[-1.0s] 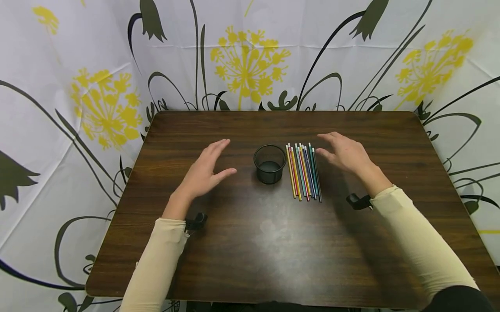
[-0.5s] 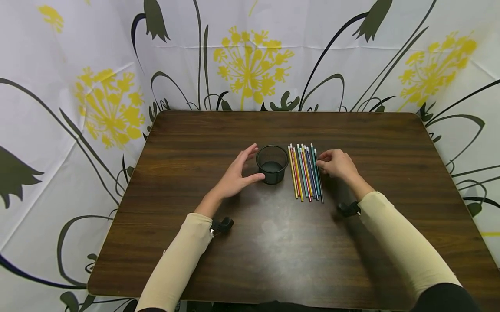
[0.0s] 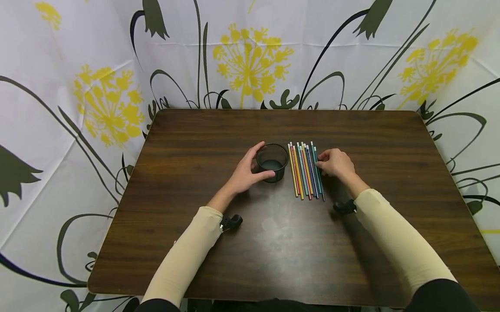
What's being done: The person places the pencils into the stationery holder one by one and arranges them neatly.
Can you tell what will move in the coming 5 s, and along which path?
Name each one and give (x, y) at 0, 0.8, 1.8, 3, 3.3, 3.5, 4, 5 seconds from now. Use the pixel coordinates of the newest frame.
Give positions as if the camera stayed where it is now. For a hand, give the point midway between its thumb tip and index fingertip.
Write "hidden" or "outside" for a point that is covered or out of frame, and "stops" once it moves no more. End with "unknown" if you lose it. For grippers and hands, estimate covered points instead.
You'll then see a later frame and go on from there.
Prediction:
black and green striped pencil: (318, 171) (323, 175) (295, 132) (274, 152) (274, 147) stops
right hand: (307, 162) (310, 162) (287, 123) (265, 149) (265, 145) (265, 143) (264, 140) (296, 142)

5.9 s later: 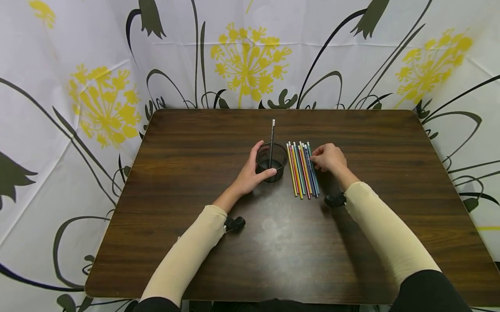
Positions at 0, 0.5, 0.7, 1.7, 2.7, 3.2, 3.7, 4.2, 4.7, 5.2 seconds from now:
teal pencil: (313, 168) (316, 170) (317, 169) (305, 125) (281, 147) (278, 150) (276, 146) stops
right hand: (301, 158) (305, 158) (305, 157) (296, 119) (270, 147) (267, 148) (267, 145) (267, 142) stops

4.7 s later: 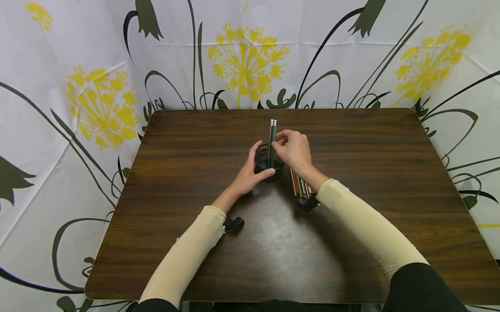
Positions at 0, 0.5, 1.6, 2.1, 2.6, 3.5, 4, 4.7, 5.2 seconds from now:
dark blue striped pencil: (311, 170) (311, 170) (311, 170) (314, 174) (317, 162) (285, 138) (281, 145) stops
right hand: (265, 140) (265, 139) (299, 161) (301, 162) (305, 149) (277, 132) (272, 143) stops

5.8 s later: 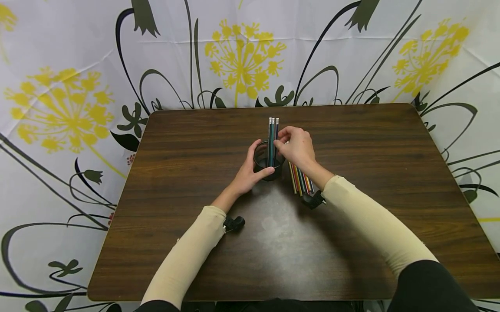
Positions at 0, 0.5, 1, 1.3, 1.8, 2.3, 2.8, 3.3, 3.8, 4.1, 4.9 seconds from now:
dark blue striped pencil: (307, 167) (307, 167) (307, 167) (307, 167) (307, 167) (309, 168) (312, 169) (315, 161) (301, 123) (286, 125) (268, 145)
right hand: (267, 140) (266, 139) (268, 137) (287, 137) (297, 157) (297, 158) (298, 158) (303, 149) (291, 115) (277, 120) (258, 142)

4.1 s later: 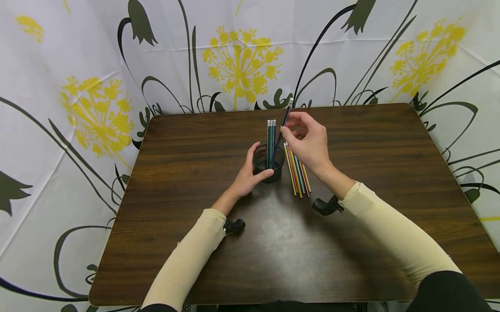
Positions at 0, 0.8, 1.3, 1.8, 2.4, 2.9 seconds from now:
dark blue striped pencil: (282, 129) (266, 149) (265, 151) (265, 149) (265, 144) (264, 140)
right hand: (274, 124) (256, 146) (256, 147) (256, 147) (256, 142) (256, 138)

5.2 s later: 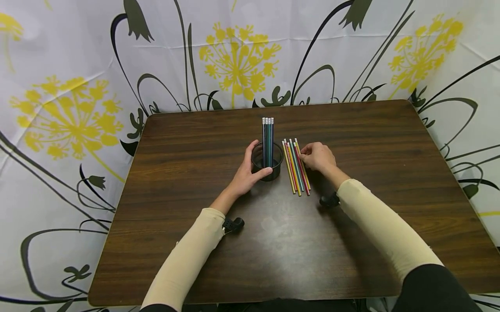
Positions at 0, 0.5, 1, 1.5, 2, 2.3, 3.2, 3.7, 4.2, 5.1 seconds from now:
yellow and black striped pencil: (303, 165) (305, 166) (305, 155) (298, 124) (284, 127) (278, 138) (276, 146) stops
right hand: (290, 155) (292, 156) (294, 145) (291, 115) (275, 123) (269, 137) (266, 147) (266, 144) (266, 141) (268, 138)

